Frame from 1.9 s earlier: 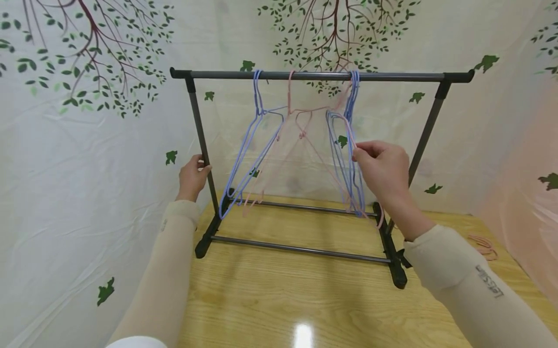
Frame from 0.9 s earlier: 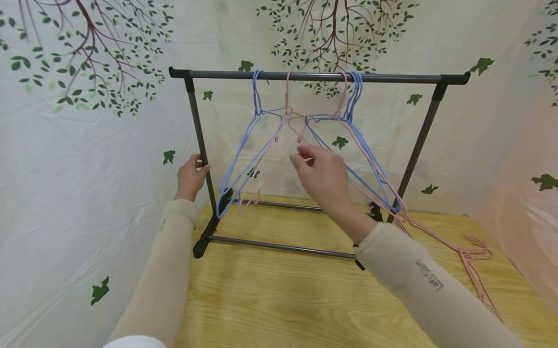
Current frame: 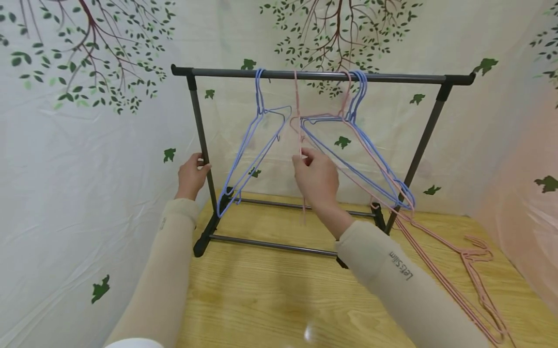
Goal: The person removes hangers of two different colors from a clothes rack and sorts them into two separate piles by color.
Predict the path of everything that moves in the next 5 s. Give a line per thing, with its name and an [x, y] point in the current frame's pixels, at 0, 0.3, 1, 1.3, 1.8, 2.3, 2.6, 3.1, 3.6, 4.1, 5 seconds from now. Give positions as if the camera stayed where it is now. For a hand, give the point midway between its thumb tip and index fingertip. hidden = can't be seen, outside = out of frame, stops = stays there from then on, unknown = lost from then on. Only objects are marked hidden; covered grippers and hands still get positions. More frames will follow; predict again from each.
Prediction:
pink wire hanger: [301, 145] [308, 145] [311, 145] [313, 145] [319, 142] [328, 151] [338, 153] [350, 155] [373, 153] [426, 127] [495, 174]
right hand: [299, 151] [315, 147] [315, 148] [318, 151] [327, 150] [340, 165] [351, 175] [372, 189] [403, 193] [443, 173] unknown

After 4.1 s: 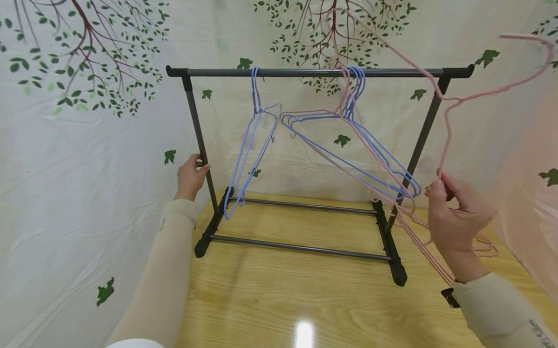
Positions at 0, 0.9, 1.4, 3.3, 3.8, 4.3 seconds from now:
pink wire hanger: [417, 126] [494, 171] [540, 198] [469, 270] [457, 265] [457, 265]

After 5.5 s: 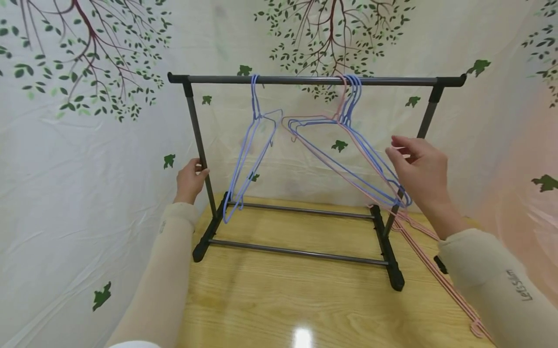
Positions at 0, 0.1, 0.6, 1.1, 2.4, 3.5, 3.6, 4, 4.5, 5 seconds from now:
pink wire hanger: [344, 155] [344, 155] [344, 155] [339, 155] [331, 152] [349, 149] [356, 147] [380, 143] [426, 127] [494, 112]
right hand: [391, 142] [378, 141] [356, 144] [354, 153] [348, 151] [387, 175] [395, 177] [418, 178] [457, 163] [519, 158]

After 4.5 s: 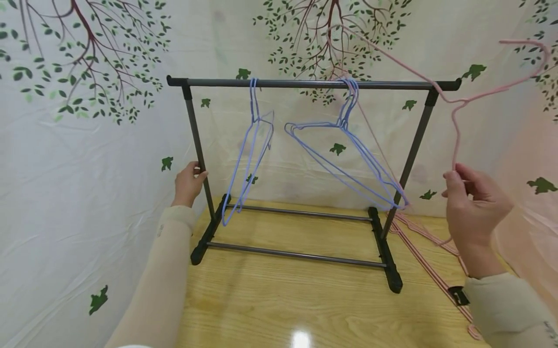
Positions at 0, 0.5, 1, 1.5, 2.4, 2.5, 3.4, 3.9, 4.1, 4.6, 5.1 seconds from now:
pink wire hanger: [423, 130] [493, 116] hidden hidden [453, 273] [454, 273] [438, 276] stops
right hand: [454, 166] [514, 161] unknown

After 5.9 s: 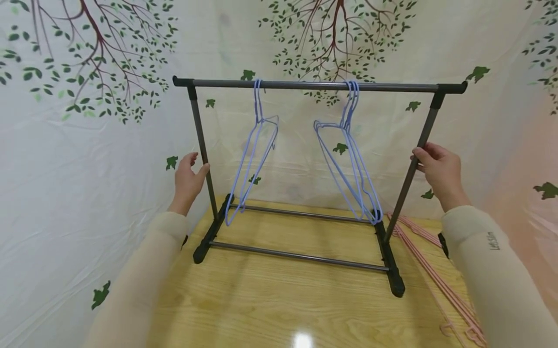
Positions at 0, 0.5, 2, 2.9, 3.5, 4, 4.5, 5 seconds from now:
blue wire hanger: [252, 159] [252, 159] [243, 154] [224, 154] [225, 177] [238, 200] [267, 226] [293, 252]
left hand: [204, 159] [222, 139] [240, 145] [214, 154] [212, 180] [226, 202] [251, 226] [271, 249]

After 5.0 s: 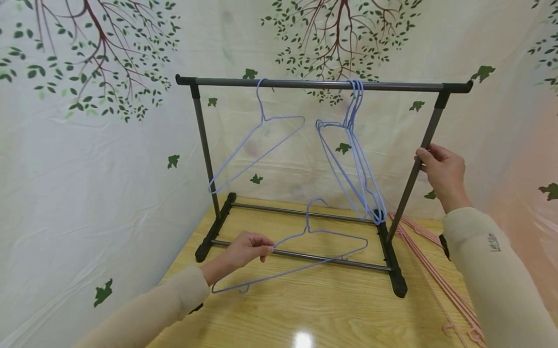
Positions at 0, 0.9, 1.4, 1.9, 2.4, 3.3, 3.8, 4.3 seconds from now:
blue wire hanger: [296, 251] [309, 298] [308, 312] [309, 316] stops
left hand: [275, 248] [276, 272] [277, 290] [278, 297] [280, 292] [238, 176] [238, 131] [245, 146]

